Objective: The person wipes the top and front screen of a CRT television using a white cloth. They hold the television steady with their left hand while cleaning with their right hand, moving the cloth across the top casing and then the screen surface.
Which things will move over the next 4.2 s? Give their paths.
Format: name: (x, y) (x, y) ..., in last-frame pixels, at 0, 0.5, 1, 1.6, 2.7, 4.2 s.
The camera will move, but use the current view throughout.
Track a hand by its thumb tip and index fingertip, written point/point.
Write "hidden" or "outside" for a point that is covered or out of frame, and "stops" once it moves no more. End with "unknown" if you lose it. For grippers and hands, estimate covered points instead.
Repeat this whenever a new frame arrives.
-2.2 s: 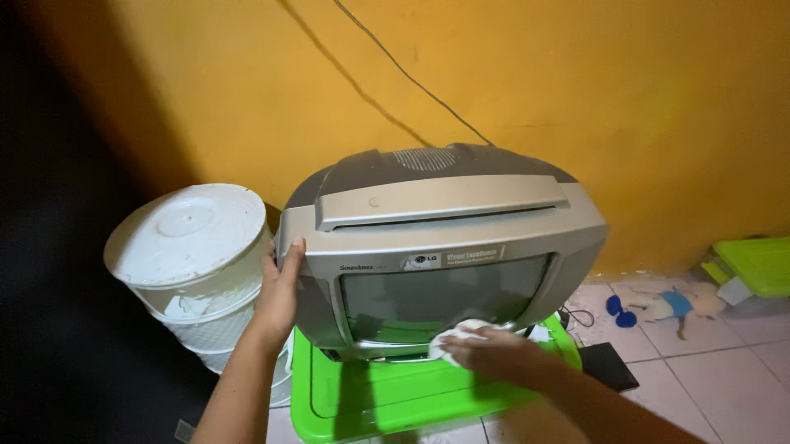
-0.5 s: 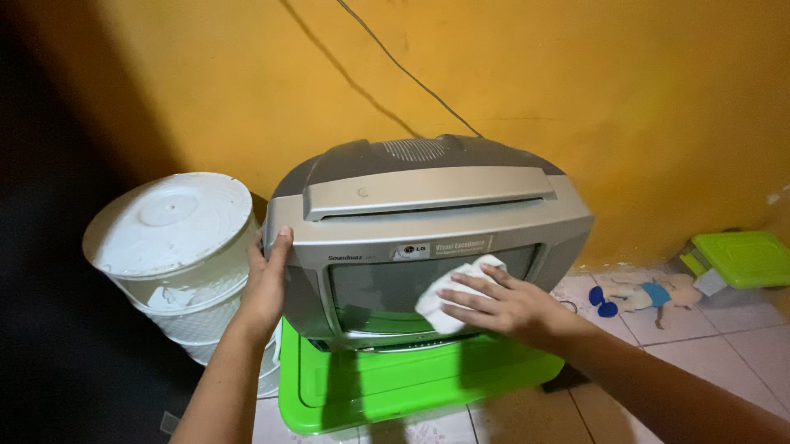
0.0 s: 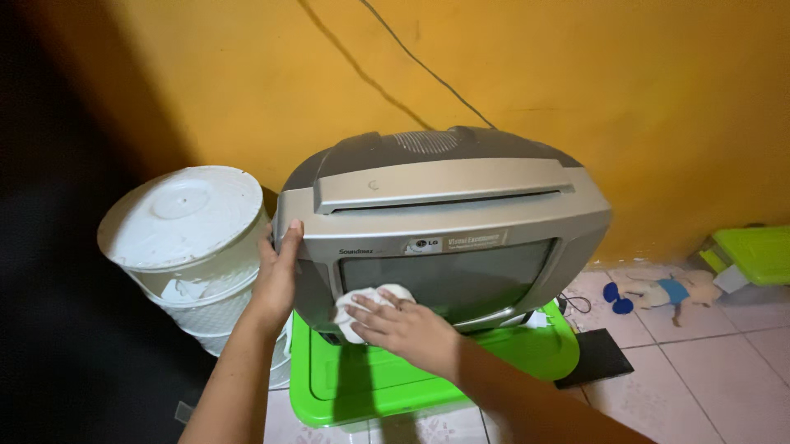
white cloth: (368, 311) (481, 320) (387, 274) (377, 334) (360, 259) (447, 337)
right hand: (394, 338)/(357, 325) (495, 347)/(467, 335) (428, 289)/(373, 275) (410, 354)/(370, 341) (383, 287)/(341, 258) (444, 337)/(446, 328)

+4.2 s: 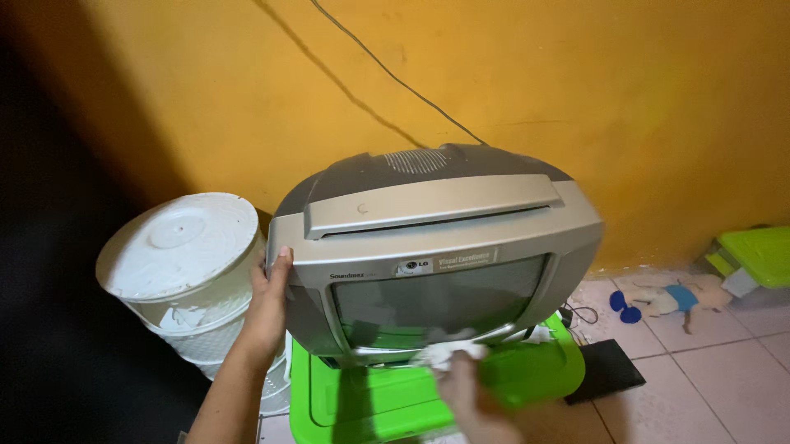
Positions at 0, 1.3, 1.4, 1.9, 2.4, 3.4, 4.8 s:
white cloth: (449, 355) (535, 335) (555, 326) (377, 363) (395, 363) (374, 362) (378, 363)
right hand: (446, 356)/(448, 346) (500, 330)/(490, 326) (510, 325)/(500, 321) (395, 359)/(388, 355) (419, 358)/(408, 357) (388, 356)/(375, 348) (396, 354)/(383, 351)

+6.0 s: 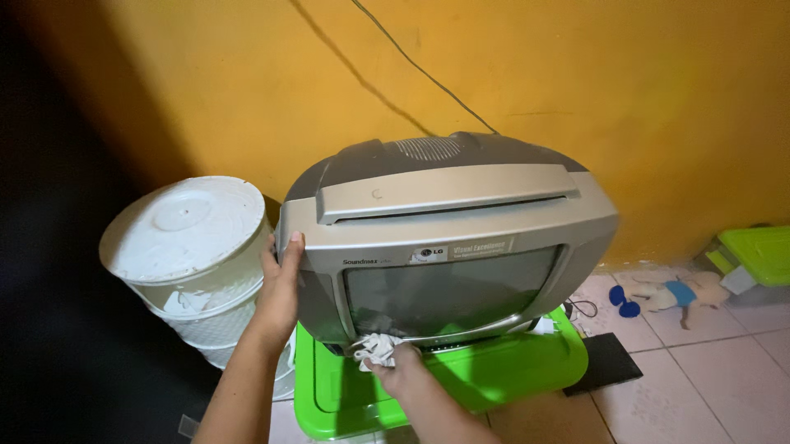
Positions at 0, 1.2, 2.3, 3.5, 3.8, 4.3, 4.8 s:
white cloth: (377, 350) (364, 349) (365, 348) (378, 354) (384, 352) (522, 333) (362, 349)
right hand: (397, 343)/(384, 335) (386, 339)/(376, 342) (383, 340)/(371, 335) (398, 344)/(388, 340) (400, 339)/(391, 338) (517, 324)/(512, 326) (381, 345)/(368, 337)

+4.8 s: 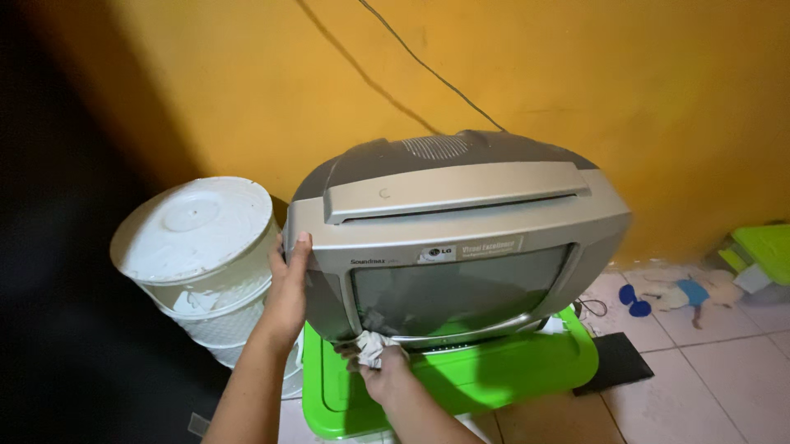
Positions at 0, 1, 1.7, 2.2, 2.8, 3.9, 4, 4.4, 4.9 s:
white cloth: (368, 349) (419, 353) (335, 348) (352, 351) (339, 349) (364, 355) (348, 352) (351, 354) (330, 348)
right hand: (387, 345)/(374, 337) (434, 347)/(427, 344) (354, 340)/(339, 335) (362, 342)/(353, 339) (336, 346)/(330, 339) (362, 350)/(352, 343) (354, 346)/(343, 338) (360, 346)/(350, 340) (343, 342)/(332, 334)

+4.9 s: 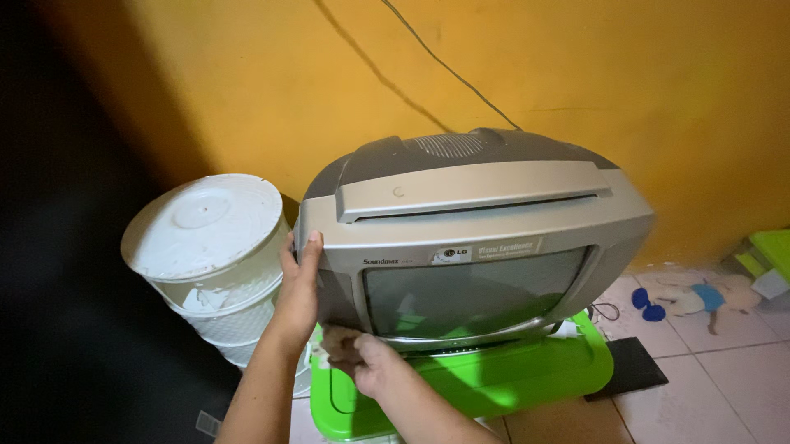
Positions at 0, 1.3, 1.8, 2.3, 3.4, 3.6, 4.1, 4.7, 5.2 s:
white cloth: (337, 348) (454, 354) (557, 328) (544, 335) (521, 344) (528, 340) (522, 347) (536, 341) (581, 321)
right hand: (350, 342)/(339, 334) (455, 375)/(458, 361) (554, 331)/(556, 334) (537, 335)/(545, 334) (515, 346)/(522, 338) (522, 342)/(530, 335) (517, 345)/(525, 336) (526, 340)/(537, 332) (566, 325)/(580, 320)

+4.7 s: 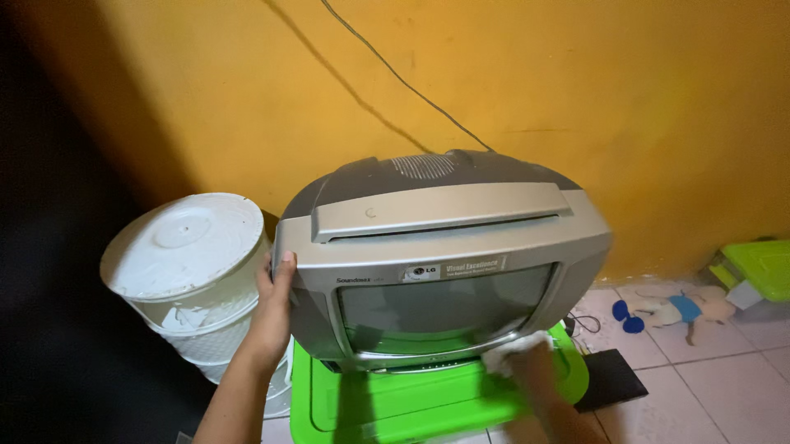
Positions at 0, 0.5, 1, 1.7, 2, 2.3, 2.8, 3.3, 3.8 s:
white cloth: (512, 352) (554, 330) (530, 339) (535, 336) (519, 343) (545, 318) (540, 321) (540, 319) (562, 276)
right hand: (502, 350)/(513, 343) (540, 334)/(553, 330) (521, 346)/(534, 338) (523, 342)/(538, 336) (505, 343)/(519, 334) (533, 325)/(558, 316) (533, 318)/(555, 306) (528, 323)/(549, 309) (552, 287)/(570, 268)

